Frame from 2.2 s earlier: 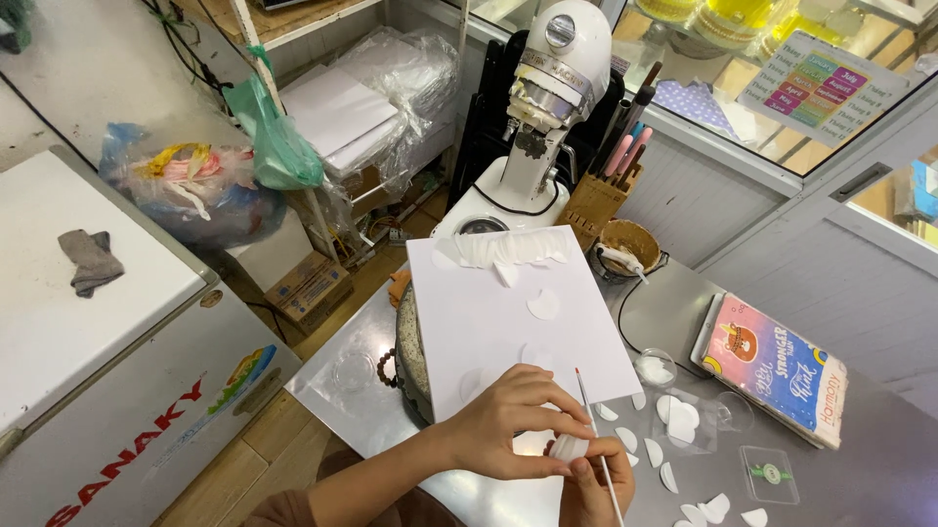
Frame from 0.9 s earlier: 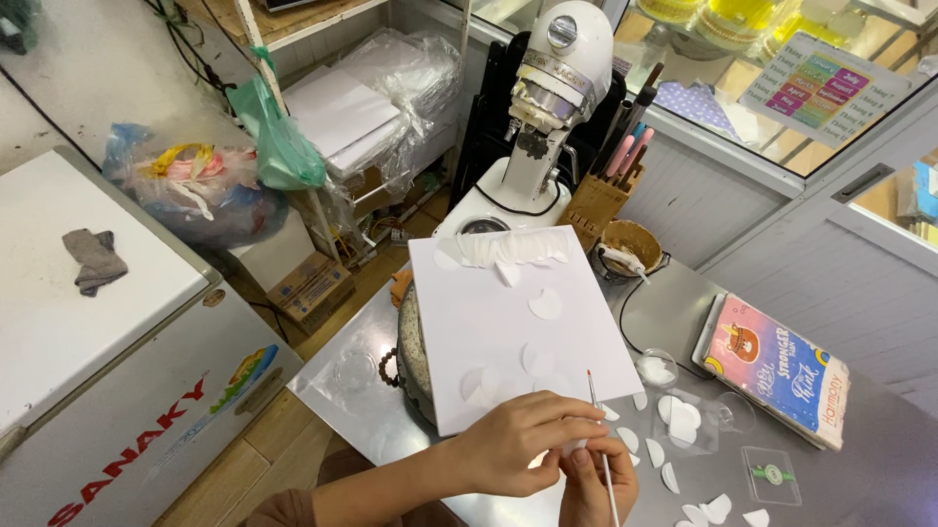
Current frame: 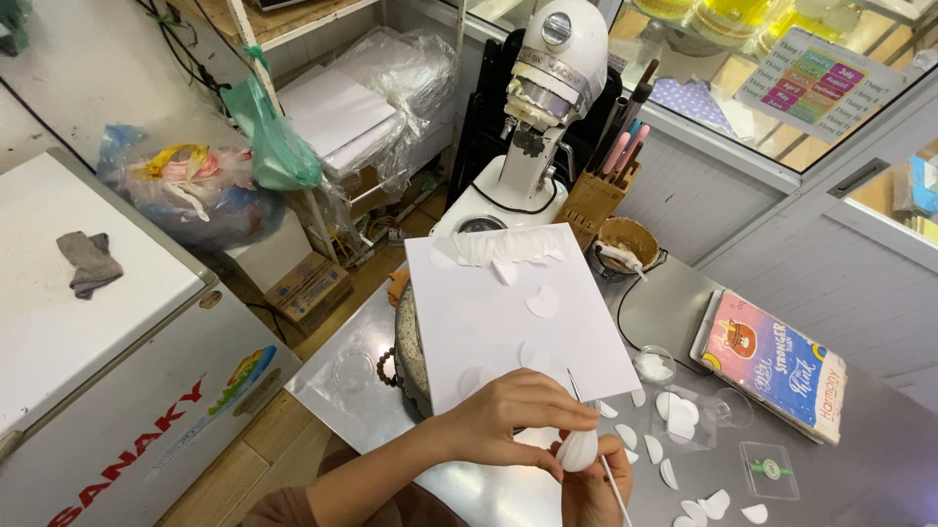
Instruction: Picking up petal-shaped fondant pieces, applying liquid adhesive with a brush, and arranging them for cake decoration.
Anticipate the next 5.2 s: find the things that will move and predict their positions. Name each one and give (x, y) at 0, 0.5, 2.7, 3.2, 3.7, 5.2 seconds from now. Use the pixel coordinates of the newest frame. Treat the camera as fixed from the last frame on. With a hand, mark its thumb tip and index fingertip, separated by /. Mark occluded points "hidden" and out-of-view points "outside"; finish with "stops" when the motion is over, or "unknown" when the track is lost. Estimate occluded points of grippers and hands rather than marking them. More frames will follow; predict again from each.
thin white brush: (601, 454) (601, 470) hidden hidden hidden (601, 424)
square white board: (519, 321) (519, 321) (523, 322) (519, 323) (501, 299) (485, 261)
layered white fondant petal: (577, 449) (581, 453) hidden hidden hidden (537, 399)
left hand: (557, 480)/(589, 427) (565, 482)/(591, 431) (461, 260)/(452, 215) (460, 268)/(453, 239) (450, 274)/(456, 259) (437, 289)/(426, 277)

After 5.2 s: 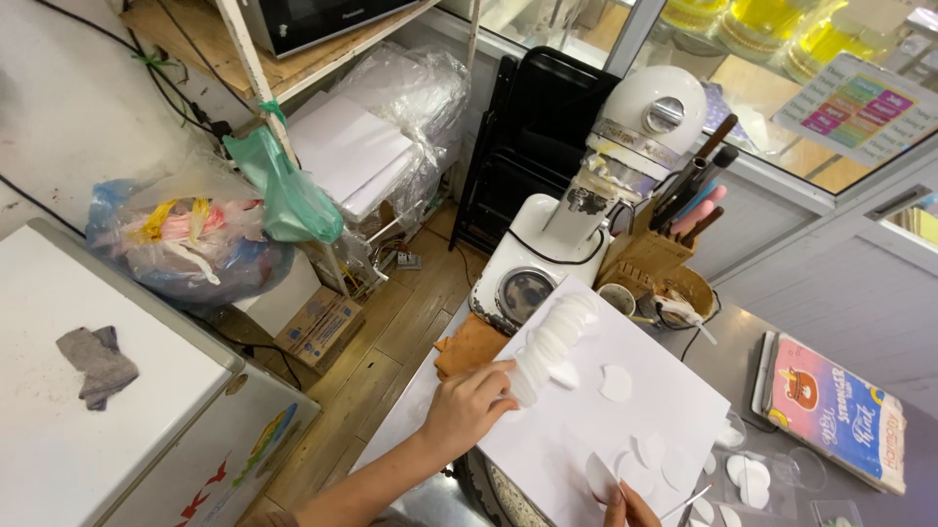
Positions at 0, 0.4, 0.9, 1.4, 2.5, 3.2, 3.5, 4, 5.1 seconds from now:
thin white brush: (677, 508) (664, 524) outside outside outside outside outside outside outside
square white board: (601, 410) (611, 438) stops
layered white fondant petal: (601, 477) (608, 479) (655, 514) outside (662, 500) (643, 499) (636, 492) (624, 496) (631, 511)
white fondant petal: (522, 385) (577, 392) (605, 462) (601, 447) stops
left hand: (517, 407)/(503, 392) (557, 405)/(557, 395) (573, 469)/(568, 455) (595, 389)/(602, 376) (650, 505)/(660, 483) (635, 479)/(638, 457) (621, 467)/(638, 452) (626, 479)/(657, 474) (633, 497)/(653, 485)
right hand: (615, 490)/(620, 486) (624, 497)/(634, 490) outside outside (665, 497)/(667, 497) (667, 508)/(664, 504) (670, 509)/(668, 500) (641, 501)/(638, 481) (641, 509)/(642, 497)

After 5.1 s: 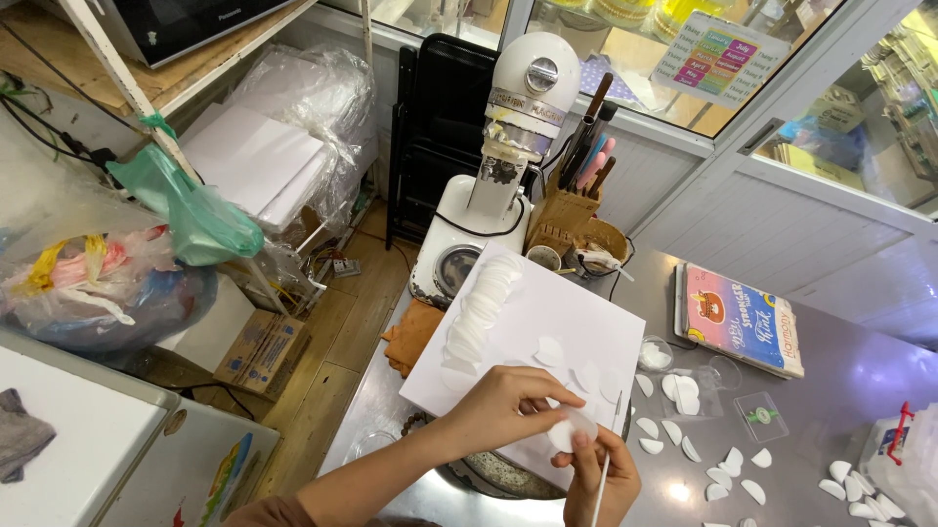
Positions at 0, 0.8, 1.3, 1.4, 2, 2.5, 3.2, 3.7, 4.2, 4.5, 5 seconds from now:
thin white brush: (607, 461) (605, 462) (599, 452) (610, 458) (610, 467) (611, 472) (608, 466) (606, 470) (641, 481) (645, 478) (634, 478)
layered white fondant petal: (570, 433) (564, 440) (581, 468) (577, 453) (575, 444) (569, 428) (562, 447) (563, 473) (579, 459) (586, 466) (582, 475)
left hand: (564, 416)/(579, 402) (561, 426)/(574, 416) (561, 451)/(572, 442) (562, 432)/(572, 426) (562, 432)/(584, 420) (551, 412)/(579, 393) (559, 439)/(562, 421) (555, 436)/(562, 436) (569, 459)/(564, 451) (573, 460)/(550, 453) (557, 500)/(574, 462)
right hand: (582, 433)/(582, 423) (578, 439)/(580, 430) (617, 463)/(593, 458) (608, 465)/(587, 448) (579, 447)/(584, 430) (588, 448)/(589, 433) (581, 454)/(578, 440) (600, 480)/(584, 475) (585, 471)/(593, 455) (609, 462)/(606, 460) (598, 472)/(600, 454)

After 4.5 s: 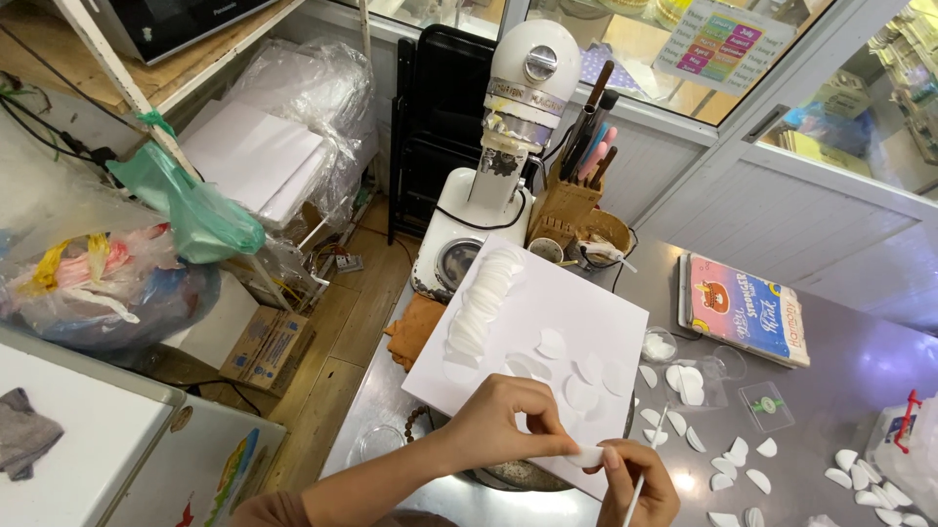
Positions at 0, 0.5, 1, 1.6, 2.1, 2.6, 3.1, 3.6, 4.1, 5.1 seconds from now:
thin white brush: (645, 468) (635, 468) (638, 476) (633, 476) (660, 475) (663, 482) (674, 480) (679, 474) (769, 525) (919, 509)
layered white fondant petal: (586, 457) (582, 466) (580, 468) (573, 444) (585, 459) (580, 478) (579, 475) (589, 475) (678, 500) outside
left hand: (572, 451)/(550, 445) (556, 491)/(573, 453) (553, 497)/(568, 445) (551, 419)/(572, 422) (562, 433)/(583, 441) (564, 447)/(589, 458) (561, 444)/(584, 456) (575, 441)/(599, 462) (664, 482)/(683, 483) (770, 510)/outside
right hand: (609, 453)/(606, 451) (599, 463)/(600, 445) (558, 501)/(584, 471) (552, 483)/(567, 455) (596, 476)/(618, 443) (591, 472)/(599, 448) (595, 478)/(602, 451) (603, 481)/(608, 456) (670, 511)/(692, 508) outside/(858, 517)

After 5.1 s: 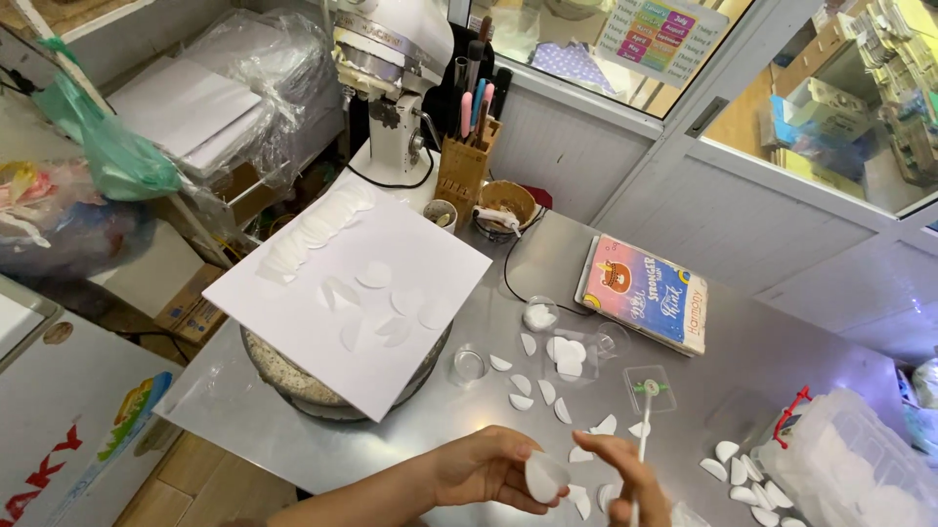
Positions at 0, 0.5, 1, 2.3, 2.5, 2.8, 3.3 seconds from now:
thin white brush: (643, 446) (635, 344) (516, 372) (542, 450) (546, 453) (548, 454) (479, 353)
layered white fondant petal: (545, 477) (499, 428) (473, 389) (510, 440) (509, 445) (501, 436) (436, 412)
left hand: (525, 444)/(549, 468) (480, 405)/(500, 419) (451, 373)/(466, 380) (483, 417)/(512, 421) (483, 421)/(512, 429) (478, 418)/(502, 415) (431, 441)/(446, 364)
right hand: (594, 488)/(594, 453) (619, 335)/(625, 345) (516, 363)/(512, 368) (570, 470)/(570, 459) (570, 476)/(574, 461) (574, 475)/(571, 463) (478, 354)/(483, 355)

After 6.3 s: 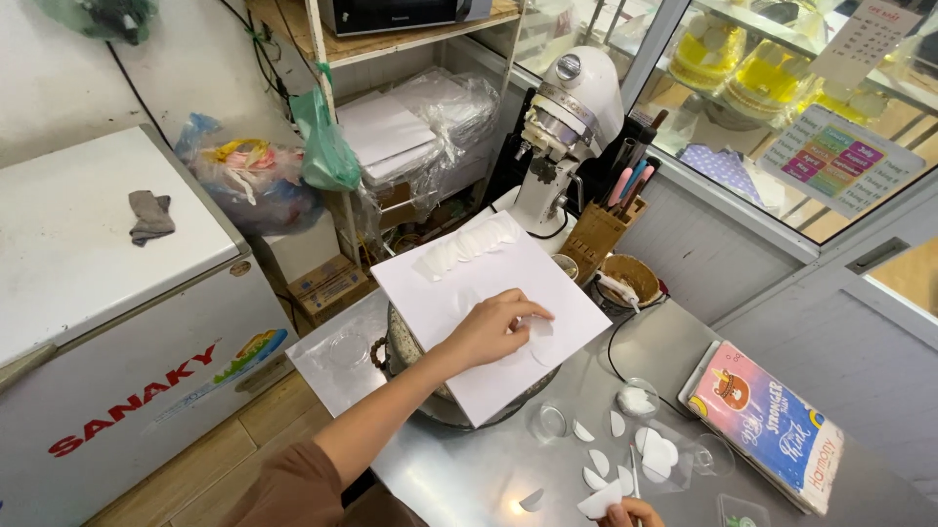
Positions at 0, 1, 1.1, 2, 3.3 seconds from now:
left hand: (526, 330)/(548, 315) (598, 448)/(590, 443) (598, 452)/(590, 449) (597, 463)/(594, 465) (607, 479)/(600, 471)

